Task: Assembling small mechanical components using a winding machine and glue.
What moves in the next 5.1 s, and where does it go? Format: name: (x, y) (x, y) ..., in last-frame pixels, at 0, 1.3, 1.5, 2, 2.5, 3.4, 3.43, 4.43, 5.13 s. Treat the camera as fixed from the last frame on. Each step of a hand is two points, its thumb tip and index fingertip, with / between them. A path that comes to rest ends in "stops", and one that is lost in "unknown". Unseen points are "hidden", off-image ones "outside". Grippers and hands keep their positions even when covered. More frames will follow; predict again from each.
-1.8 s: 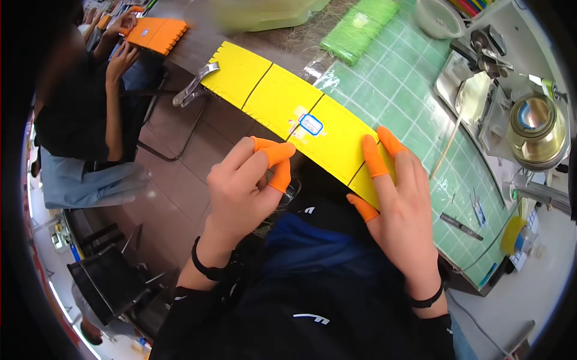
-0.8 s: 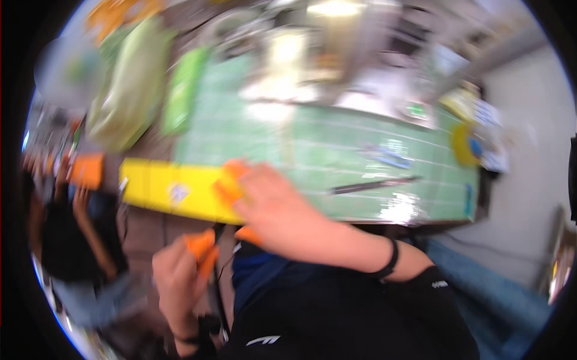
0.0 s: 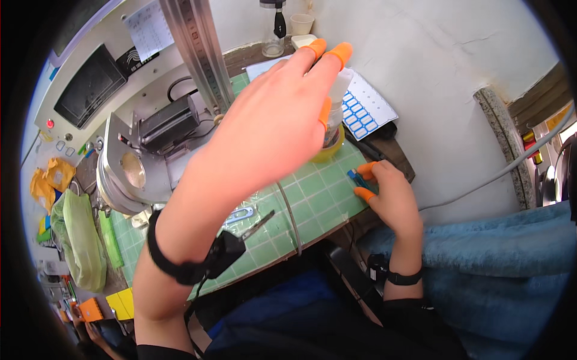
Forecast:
white squeeze glue bottle: (341, 85) (245, 34) (245, 39) (245, 38) (253, 38) (266, 36) (267, 37) (321, 35) (333, 53)
blue lighter: (362, 183) (350, 116) (350, 113) (350, 109) (349, 107) (349, 126) (347, 134) (370, 163) (370, 163)
left hand: (317, 103)/(339, 68) (235, 53)/(231, 8) (234, 58)/(230, 11) (234, 59)/(227, 8) (244, 57)/(236, 10) (262, 53)/(251, 10) (263, 51)/(252, 9) (317, 44)/(315, 19) (326, 65)/(325, 44)
right hand: (358, 188)/(364, 174) (375, 98)/(341, 135) (366, 98)/(349, 138) (367, 95)/(350, 136) (369, 93)/(347, 132) (379, 107)/(349, 146) (383, 114)/(349, 151) (386, 144)/(354, 165) (377, 146)/(354, 165)

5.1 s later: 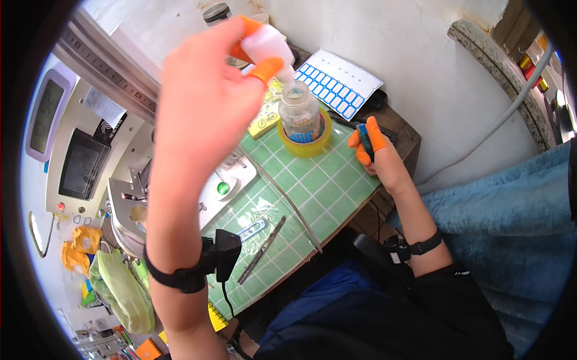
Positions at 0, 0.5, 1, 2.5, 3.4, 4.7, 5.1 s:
white squeeze glue bottle: (270, 50) (296, 78) stops
blue lighter: (366, 140) (349, 164) hidden (346, 168) stops
left hand: (269, 65)/(262, 44) (305, 306)/(299, 290) (137, 305)/(132, 297) (127, 232)/(128, 227) (128, 233)/(130, 229) (174, 326)/(172, 327) (176, 312)/(164, 308)
right hand: (368, 120)/(352, 147) (357, 157)/(355, 132) (234, 306)/(214, 292) (214, 295)/(201, 284) (212, 292)/(199, 283) (183, 320)/(180, 302) (184, 297)/(184, 287)

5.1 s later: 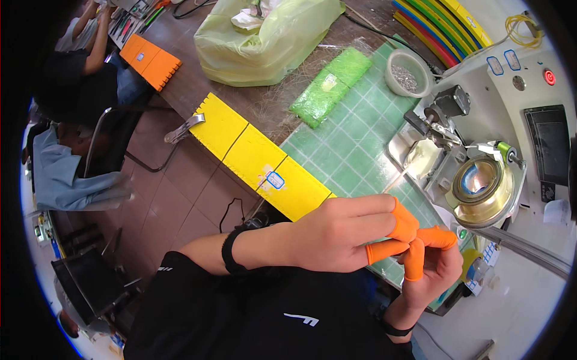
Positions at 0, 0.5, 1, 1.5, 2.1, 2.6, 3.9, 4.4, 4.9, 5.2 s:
left hand: (397, 247)/(405, 234) (448, 161)/(462, 160) (450, 127)/(457, 124) (441, 128)/(453, 126) (451, 161)/(452, 148) (449, 154)/(457, 144) (428, 131)/(448, 139) (426, 132)/(448, 129) (374, 133)/(373, 134) (369, 129)/(366, 122)
right hand: (406, 241)/(415, 237) (438, 230)/(450, 203) (458, 149)/(456, 135) (448, 158)/(447, 149) (451, 161)/(460, 150) (450, 161)/(457, 153) (467, 166)/(461, 144) (474, 207)/(438, 192) outside unknown

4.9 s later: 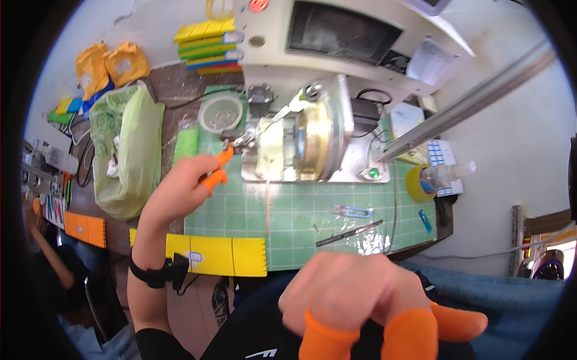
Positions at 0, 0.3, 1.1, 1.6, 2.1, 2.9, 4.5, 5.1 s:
left hand: (215, 181)/(218, 181) (214, 181)/(211, 177) (271, 239)/(297, 216) (293, 233)/(317, 213) (301, 231)/(322, 214) (322, 267)/(315, 249) (238, 144)/(237, 131) (207, 163)/(209, 151)
right hand: (471, 316)/(367, 351) (483, 350)/outside (500, 85)/(520, 86) (518, 114)/(519, 110) (515, 123)/(514, 121) (324, 252)/(326, 241) (355, 145)/(360, 139) (371, 150)/(373, 142)

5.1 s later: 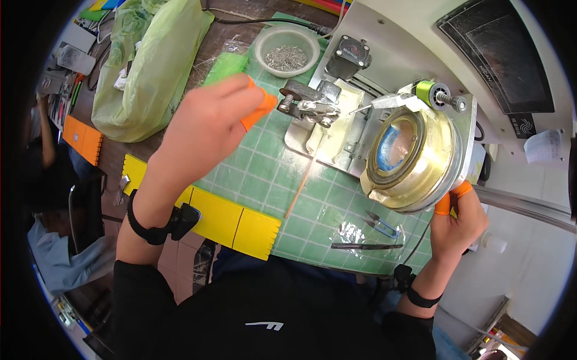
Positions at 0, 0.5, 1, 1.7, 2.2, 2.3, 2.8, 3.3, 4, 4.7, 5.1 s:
wooden applicator stick: (301, 183) (301, 183) (301, 183) (301, 183) (301, 183) (301, 183) (301, 183) (301, 183) (309, 169) (343, 163) (359, 160)
left hand: (254, 108)/(263, 95) (245, 91)/(257, 72) (240, 87)/(250, 72) (249, 91)/(275, 62) (485, 101)/(458, 92) (498, 93)/(455, 109) (326, 109)/(341, 101) (264, 220)/(281, 203) (280, 225)/(289, 221) (290, 204)/(295, 198) (293, 204)/(294, 197)
right hand: (440, 185)/(448, 179) (475, 211)/(482, 206) (451, 208)/(455, 204) (311, 160)/(326, 123) (353, 124)/(354, 115) (356, 112)/(356, 101) (354, 111)/(353, 100) (351, 109)/(350, 103) (299, 220)/(298, 205) (328, 217)/(338, 192) (343, 246)/(352, 220)

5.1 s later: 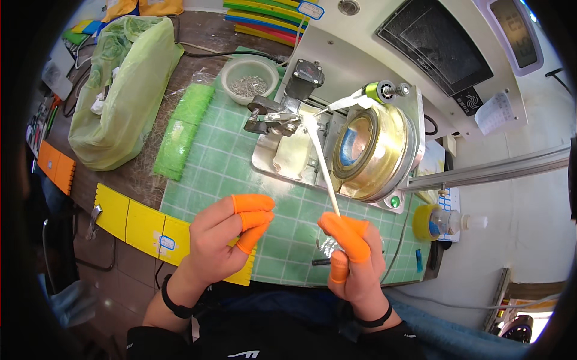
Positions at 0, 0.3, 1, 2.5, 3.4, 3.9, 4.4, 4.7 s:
wooden applicator stick: (323, 167) (305, 194) (287, 213) stops
left hand: (266, 222)/(266, 214) (265, 225)/(267, 216) (232, 140)/(248, 125) (210, 79)/(221, 65) (188, 72)/(201, 56) (181, 70)/(198, 50) (185, 71)/(196, 47) (179, 74)/(193, 50)
right hand: (324, 253)/(327, 224) (300, 255)/(307, 226) (411, 225)/(414, 204) (421, 231)/(402, 229) outside outside (467, 339)/(473, 336) (485, 334)/(498, 332)

